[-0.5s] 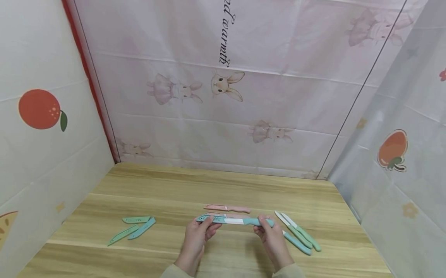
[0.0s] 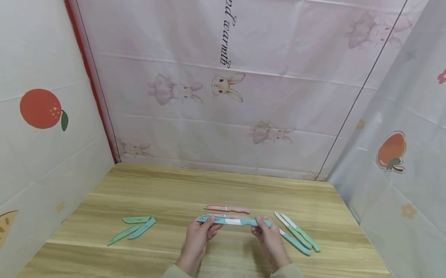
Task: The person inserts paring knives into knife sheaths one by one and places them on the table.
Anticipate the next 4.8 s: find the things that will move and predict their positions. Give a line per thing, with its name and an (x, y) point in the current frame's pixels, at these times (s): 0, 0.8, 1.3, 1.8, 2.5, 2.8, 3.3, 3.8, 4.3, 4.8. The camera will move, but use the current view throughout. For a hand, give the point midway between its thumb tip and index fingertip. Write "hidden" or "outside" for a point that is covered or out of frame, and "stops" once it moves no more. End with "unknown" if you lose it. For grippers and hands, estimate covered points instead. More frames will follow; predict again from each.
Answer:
blue paring knife: (245, 222) (241, 222) (241, 222) (240, 222) (238, 222) (236, 222) (234, 222) (236, 219) (232, 220) (231, 225)
left hand: (211, 216) (212, 216) (212, 215) (214, 215) (214, 215) (215, 215) (211, 213) (203, 215) (201, 218) (205, 229)
right hand: (253, 218) (250, 218) (249, 218) (249, 218) (247, 218) (244, 218) (244, 220) (249, 216) (250, 219) (242, 227)

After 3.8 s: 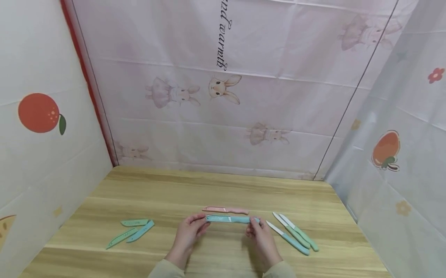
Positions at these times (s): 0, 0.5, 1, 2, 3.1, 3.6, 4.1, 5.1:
blue paring knife: (235, 219) (231, 220) (229, 226) stops
blue knife sheath: (218, 219) (215, 221) (214, 226) (212, 225) (212, 225) (212, 225) (212, 225) hidden
blue paring knife: (289, 239) (289, 239) (289, 239) (289, 239) (287, 237) (285, 240) (279, 226) (255, 220)
blue knife sheath: (141, 232) (141, 232) (141, 232) (145, 228) (162, 222) (183, 222) (190, 223) (209, 226)
left hand: (202, 216) (200, 220) (204, 230) (147, 226) (162, 220) (180, 219) (188, 221) (207, 222)
right hand: (247, 217) (249, 220) (241, 228) (245, 234) (284, 239) (282, 242) (275, 225) (265, 214)

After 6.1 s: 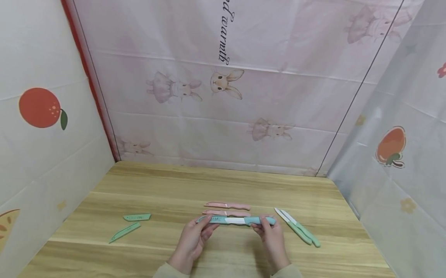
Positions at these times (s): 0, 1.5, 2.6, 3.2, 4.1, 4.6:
blue paring knife: (249, 220) (242, 221) (239, 222) (237, 223) (236, 224) (239, 217)
blue knife sheath: (212, 220) (212, 221) (212, 221) (212, 222) (215, 223) (223, 215)
right hand: (258, 215) (251, 216) (247, 217) (246, 218) (245, 220) (256, 215)

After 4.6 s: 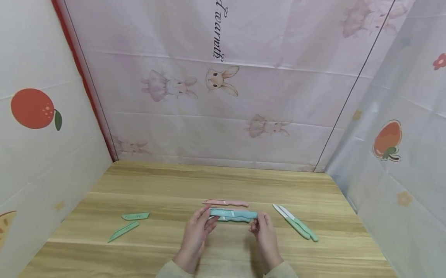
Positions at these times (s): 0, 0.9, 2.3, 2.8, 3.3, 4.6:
blue paring knife: (236, 214) (229, 224) stops
blue knife sheath: (220, 212) (212, 223) stops
green paring knife: (291, 222) (291, 222) (291, 222) (291, 222) (291, 221) (287, 214)
green knife sheath: (123, 231) (123, 231) (123, 231) (126, 228) hidden (142, 209)
left hand: (205, 208) (198, 227) (174, 225) (121, 227) unknown
right hand: (253, 212) (247, 224) (250, 224) (261, 218) (291, 222) (292, 209)

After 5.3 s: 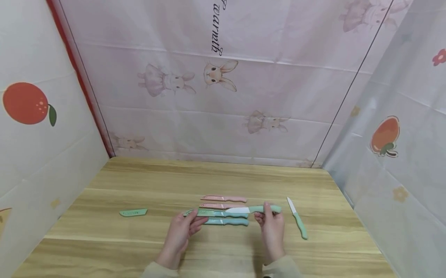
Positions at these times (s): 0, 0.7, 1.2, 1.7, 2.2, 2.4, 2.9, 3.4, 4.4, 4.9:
green paring knife: (254, 209) (248, 212) (245, 214) (240, 215) (238, 216) (237, 216) (236, 216) stops
green knife sheath: (202, 213) (205, 214) (206, 215) (206, 216) (206, 216) (206, 216) (207, 216) (208, 218) stops
left hand: (197, 211) (202, 211) (202, 210) (204, 212) (204, 212) (204, 212) (204, 212) (205, 212) (208, 213) (209, 213)
right hand: (263, 203) (256, 205) (253, 208) (248, 209) (247, 211) (246, 211) (245, 212) (244, 213) stops

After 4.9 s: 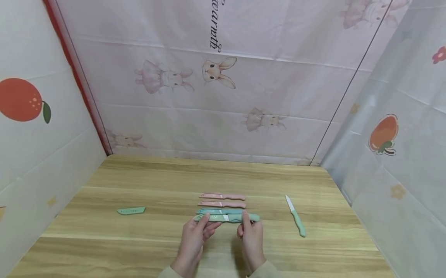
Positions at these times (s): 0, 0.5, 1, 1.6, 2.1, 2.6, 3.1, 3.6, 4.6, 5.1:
green paring knife: (233, 218) (230, 215) (227, 211) (225, 212) (225, 224) (225, 227) stops
green knife sheath: (209, 218) (209, 216) (210, 210) (208, 210) (207, 224) (207, 228) stops
green knife sheath: (132, 211) (132, 211) (132, 211) (132, 211) (132, 211) (132, 211) (132, 211) (129, 211) (139, 207) (154, 206)
left hand: (208, 212) (208, 211) (195, 209) (194, 215) (194, 229) (193, 232) (184, 228) (140, 210) (142, 212) (156, 208)
right hand: (240, 213) (242, 209) (249, 207) (243, 216) (238, 227) (236, 233) (238, 236) (250, 223) (291, 215) (293, 220)

